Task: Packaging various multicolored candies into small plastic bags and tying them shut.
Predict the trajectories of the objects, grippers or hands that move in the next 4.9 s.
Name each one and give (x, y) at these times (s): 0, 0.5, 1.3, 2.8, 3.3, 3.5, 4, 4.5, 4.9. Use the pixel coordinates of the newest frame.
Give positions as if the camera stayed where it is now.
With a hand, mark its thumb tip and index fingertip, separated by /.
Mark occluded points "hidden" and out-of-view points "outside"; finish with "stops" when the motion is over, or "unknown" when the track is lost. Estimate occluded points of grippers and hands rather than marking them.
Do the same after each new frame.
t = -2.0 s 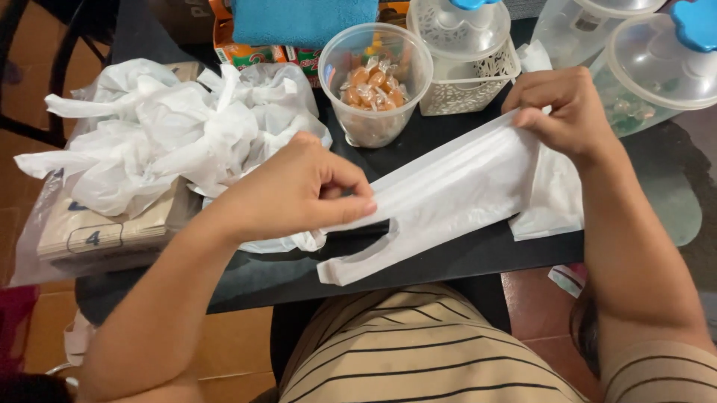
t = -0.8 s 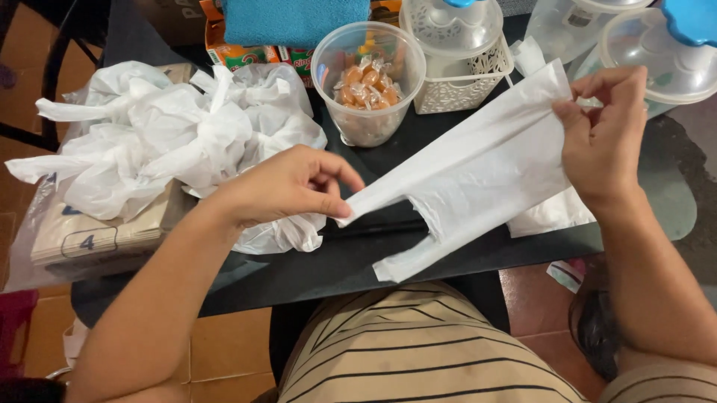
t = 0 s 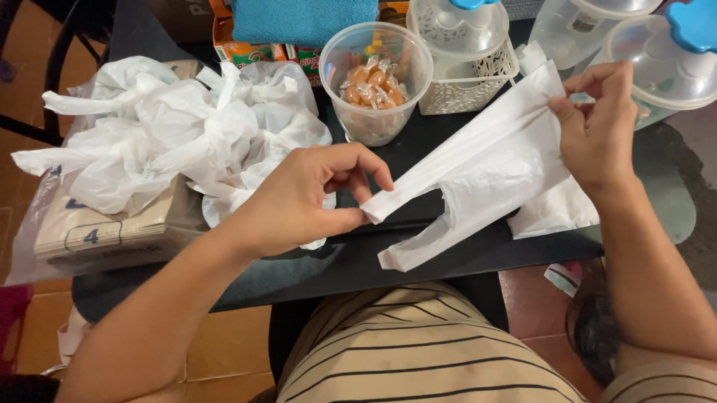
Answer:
flat empty white plastic bag: (493, 168) (490, 170) (473, 211) (447, 246) (444, 130) (450, 151) (510, 194) (594, 143) (574, 154)
left hand: (373, 218)/(389, 192) (381, 235)/(382, 211) (419, 177)/(416, 125) (405, 185)/(408, 200) (299, 91)/(307, 93) (275, 112)/(308, 124) (367, 130)/(384, 72) (534, 199)/(558, 190) (546, 187)/(532, 178)
right hand: (556, 99)/(582, 86) (548, 103)/(572, 89) (442, 157)/(450, 170) (459, 178)/(442, 180) (534, 148)/(553, 71) (546, 131)/(645, 64) (592, 251)/(576, 244) (580, 229)/(593, 192) (561, 244)/(578, 203)

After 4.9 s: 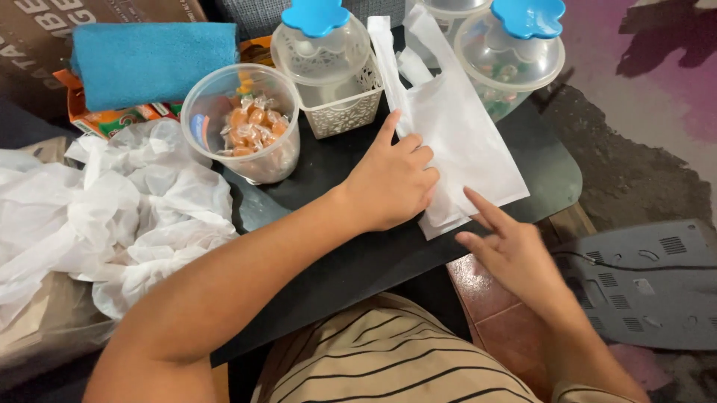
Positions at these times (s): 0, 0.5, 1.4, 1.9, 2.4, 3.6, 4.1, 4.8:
flat empty white plastic bag: (457, 146) (448, 133) (443, 138) (456, 143) stops
white plastic bag for multicolored candies: (84, 222) (84, 222) (84, 222) (84, 222) (84, 222) (84, 222) (114, 218) (327, 220)
left hand: (436, 184)/(424, 177) (424, 173)/(420, 170) (404, 99)/(391, 81) (452, 135)/(443, 98) (434, 116)/(424, 87) (185, 162)/(210, 140) (67, 196)/(67, 214) (301, 207)/(290, 192)
right hand: (465, 233)/(471, 190) (430, 198)/(435, 179) (419, 215)/(421, 189) (421, 220)/(417, 185) (434, 269)/(423, 211) (412, 238)/(405, 199) (340, 255)/(327, 235) (340, 195)/(340, 198)

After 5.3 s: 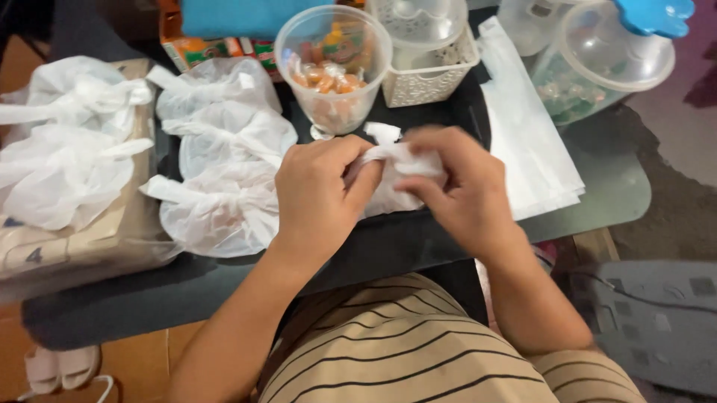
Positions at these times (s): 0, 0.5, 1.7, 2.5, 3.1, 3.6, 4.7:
white plastic bag for multicolored candies: (392, 179) (364, 162) (372, 189) (381, 185) (384, 185) (374, 183) (374, 183)
clear domed lid with blue flower knob: (417, 13) (417, 13) (417, 13) (417, 13) (417, 13) (410, 14) (331, 33)
left hand: (380, 158)/(368, 169) (287, 131)/(307, 156) (334, 200)/(326, 200) (346, 213)/(344, 161) (352, 201)/(345, 147) (358, 210)/(338, 149) (361, 213)/(340, 153)
right hand: (405, 166)/(416, 144) (463, 117)/(459, 122) (393, 218)/(402, 181) (405, 204)/(395, 150) (411, 156)/(408, 125) outside (311, 113)/(352, 9)

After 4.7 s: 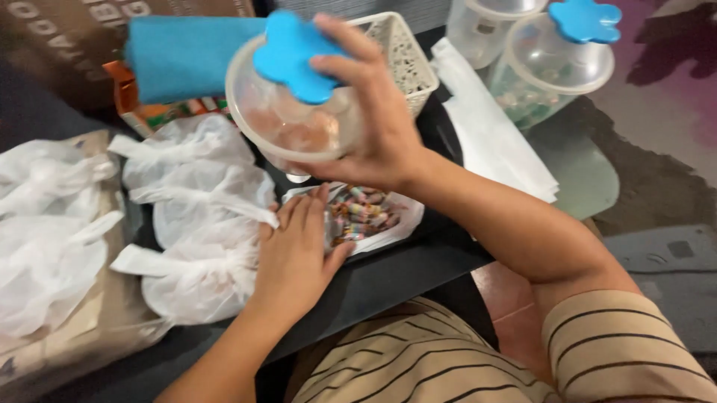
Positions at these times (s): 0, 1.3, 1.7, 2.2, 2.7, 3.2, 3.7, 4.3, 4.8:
clear jar of orange candies: (297, 125) (585, 146) stops
clear domed lid with blue flower knob: (296, 87) (614, 139) stops
clear plastic jar with blue label: (482, 31) (482, 31) (477, 22) (471, 6) (396, 29) (287, 132) (288, 116) (290, 104) (288, 110)
clear domed lid with blue flower knob: (504, 6) (504, 6) outside outside outside (285, 94) (291, 52) (360, 28) (352, 39)
left hand: (352, 245)/(322, 189) (342, 245)/(321, 193) (343, 249)/(316, 207) (345, 245)/(322, 200) (340, 244)/(331, 189) (288, 164)/(225, 105) (311, 149)/(226, 83) (295, 154)/(209, 84) (336, 277)/(334, 251)
right hand: (288, 163)/(313, 63) outside outside outside (458, 15)/outside (292, 119)/(272, 51) (306, 66)/(308, 2) (352, 37)/outside (349, 202)/(347, 193)

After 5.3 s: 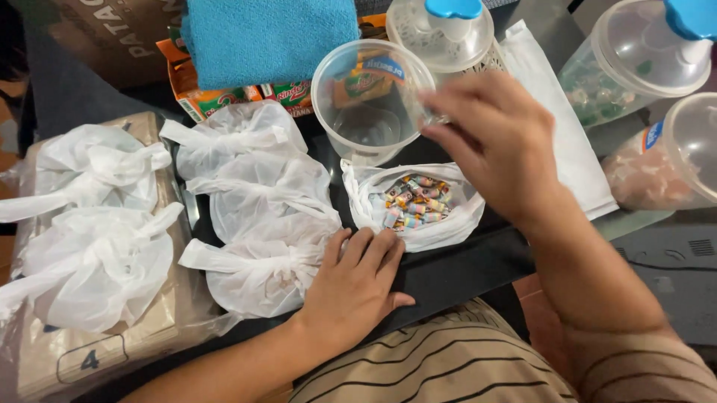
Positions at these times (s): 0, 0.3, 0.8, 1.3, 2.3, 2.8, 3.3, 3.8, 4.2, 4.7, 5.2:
small striped wrapped candy: (423, 112) (339, 127) stops
small striped wrapped candy: hidden hidden hidden (412, 148) (345, 118) stops
small striped wrapped candy: hidden hidden hidden hidden (399, 185) (356, 113) (356, 113) (356, 113) (356, 113) (356, 113) hidden
small striped wrapped candy: hidden hidden hidden hidden hidden hidden hidden (393, 109) (373, 123) (373, 123) hidden
left hand: (413, 302)/(397, 243) (411, 309)/(395, 242) (407, 308)/(395, 243) (403, 308)/(397, 243) (403, 309)/(395, 241) (402, 308)/(395, 241) (400, 305)/(392, 238) (398, 304)/(391, 238) (399, 303)/(396, 240) (402, 304)/(401, 242) (395, 299)/(409, 243)
right hand: (421, 130)/(424, 98) (415, 195)/(414, 179) (403, 203)/(408, 197) (410, 157)/(407, 140) (407, 199)/(402, 189) (396, 216)/(385, 211) (400, 191)/(391, 189) (411, 144)/(404, 141) (408, 209)/(409, 204) (412, 206)/(419, 198) (411, 184)/(411, 178)

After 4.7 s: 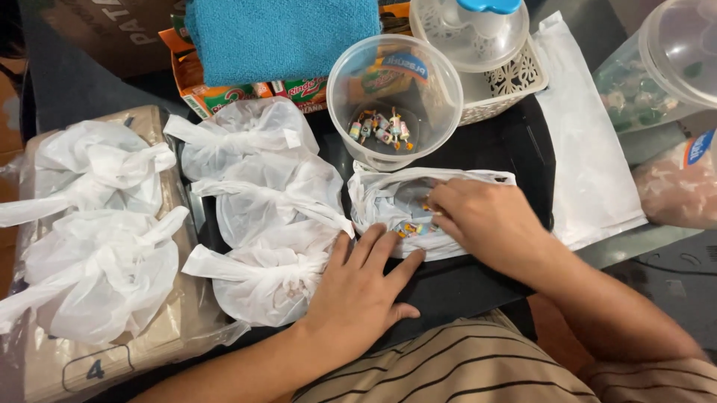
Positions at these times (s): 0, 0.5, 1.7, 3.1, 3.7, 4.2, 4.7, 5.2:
small striped wrapped candy: hidden hidden hidden (454, 223) (441, 224) (430, 207) hidden hidden
small striped wrapped candy: hidden hidden hidden hidden hidden (440, 218) (440, 218) (453, 143)
right hand: (432, 212)/(440, 205) (435, 194)/(436, 187) (427, 197)/(425, 191) (439, 134)/(429, 120) (444, 221)/(441, 216) (444, 202)/(440, 198) (442, 180)/(443, 171) (451, 160)/(455, 145)

